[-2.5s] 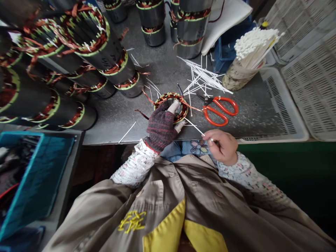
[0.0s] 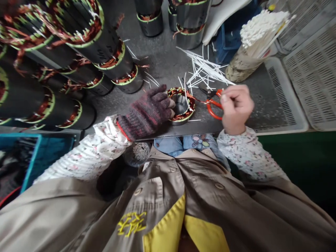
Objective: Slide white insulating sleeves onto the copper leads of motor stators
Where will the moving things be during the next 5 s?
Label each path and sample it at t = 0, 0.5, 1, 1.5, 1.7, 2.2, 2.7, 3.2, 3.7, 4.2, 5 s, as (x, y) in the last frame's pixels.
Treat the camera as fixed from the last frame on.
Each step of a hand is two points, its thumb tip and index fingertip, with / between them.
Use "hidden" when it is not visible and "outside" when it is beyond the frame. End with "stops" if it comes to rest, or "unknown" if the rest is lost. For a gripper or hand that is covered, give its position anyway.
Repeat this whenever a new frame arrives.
copper-wound motor stator: (178, 105) (174, 104) (173, 105) (174, 103) (174, 104) (173, 103) (173, 103) (172, 104) (172, 103) (178, 106) (184, 105)
white insulating sleeve: (193, 96) (193, 96) (183, 124) (198, 119) (201, 125) (188, 114) (187, 113) (186, 114) (193, 109) (191, 109) hidden
left hand: (171, 119)/(173, 118) (186, 121)/(178, 116) (188, 124)/(181, 112) (187, 121)/(181, 112) (186, 118)/(182, 100) (182, 112)/(185, 106) (183, 113)/(186, 109) (183, 114)/(186, 108) (183, 115)/(183, 108) (191, 118)/(189, 117) (177, 124)/(181, 119)
right hand: (212, 102)/(208, 104) (196, 131)/(195, 124) (207, 128)/(208, 127) (209, 132)/(211, 139) (215, 135)/(218, 142) (191, 117)/(186, 118) (186, 112)/(192, 118) (184, 113)/(191, 118) (197, 111)/(196, 122) (197, 85)/(198, 100) (235, 73)/(231, 76)

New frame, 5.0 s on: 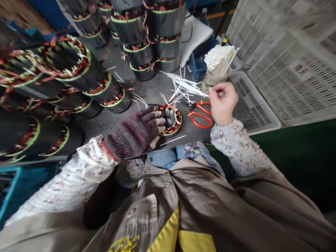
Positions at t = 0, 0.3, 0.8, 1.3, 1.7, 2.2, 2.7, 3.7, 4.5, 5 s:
copper-wound motor stator: (168, 120) (168, 121) (158, 117) (157, 117) (158, 116) (158, 117) (159, 117) (158, 116) (159, 116) (162, 116)
white insulating sleeve: hidden hidden (183, 126) (171, 123) (181, 129) (176, 128) (185, 137) (182, 136) (181, 135) (176, 138)
left hand: (164, 138)/(168, 132) (167, 134)/(167, 132) (171, 126)/(166, 115) (170, 127)/(163, 110) (173, 127)/(165, 108) (171, 128)/(164, 110) (170, 128)/(166, 110) (170, 128)/(165, 111) (171, 129)/(165, 111) (170, 129)/(162, 110)
right hand: (206, 90)/(205, 92) (212, 71)/(213, 72) (194, 135)/(191, 140) (178, 125)/(176, 133) (188, 134)/(191, 142) (181, 131)/(182, 140) (177, 139)/(176, 130) (174, 129)/(178, 136) (174, 128)/(178, 136) (169, 126)/(174, 133)

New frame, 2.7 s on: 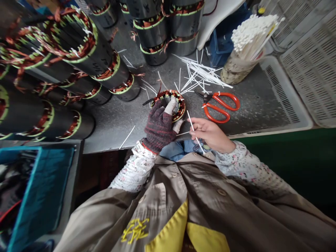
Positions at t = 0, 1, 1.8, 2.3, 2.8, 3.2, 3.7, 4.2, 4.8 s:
white insulating sleeve: (195, 131) (192, 130) (190, 129) (186, 131) (186, 131) (187, 133) (200, 148) (225, 175) (225, 175)
yellow-handled awl: hidden hidden hidden hidden hidden hidden (310, 16) (273, 27) (328, 12)
right hand: (188, 133)/(187, 123) (185, 121)/(188, 129) (185, 121)/(188, 129) (179, 118)/(184, 126) (179, 118)/(183, 125) (177, 115)/(182, 125) (200, 134)/(197, 142) (300, 13)/(289, 5) (318, 20)/(334, 6)

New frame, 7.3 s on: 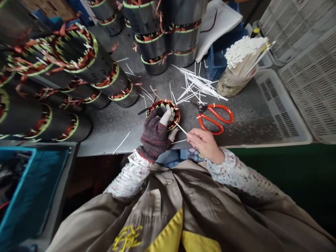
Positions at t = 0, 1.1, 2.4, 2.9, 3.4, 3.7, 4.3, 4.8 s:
red-handled scissors: (211, 115) (211, 115) (211, 115) (211, 115) (211, 115) (211, 115) (209, 116) (199, 118)
white insulating sleeve: (184, 131) (185, 134) (180, 127) (178, 126) (185, 128) (181, 130) hidden hidden
left hand: (177, 130)/(172, 111) (177, 129)/(172, 112) (174, 126)/(176, 124) (173, 127)/(177, 122) (174, 127)/(176, 122) (173, 129)/(170, 129) (178, 133)/(174, 121) (172, 136)/(167, 128)
right hand: (186, 134)/(190, 145) (185, 137)/(188, 144) (178, 127)/(179, 133) (177, 127)/(180, 133) (181, 126)/(183, 137) (188, 129)/(194, 140) (212, 121)/(210, 110) (192, 115)/(190, 99)

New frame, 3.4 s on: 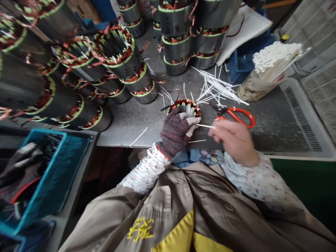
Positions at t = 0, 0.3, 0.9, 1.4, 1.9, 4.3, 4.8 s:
red-handled scissors: (232, 114) (232, 114) (228, 117) (219, 118) (222, 124) (233, 108) (233, 108)
stack of motor stators: (130, 73) (130, 73) (130, 73) (130, 73) (130, 73) (128, 99) (115, 95)
left hand: (195, 123)/(197, 120) (193, 126)/(189, 126) (195, 131)/(193, 118) (189, 133)/(184, 125) (192, 131)/(186, 124) unknown
right hand: (206, 122)/(205, 134) (216, 125)/(217, 138) (230, 122)/(229, 111) (211, 114)/(210, 99) (216, 124)/(213, 115) (140, 116)/(140, 100) unknown

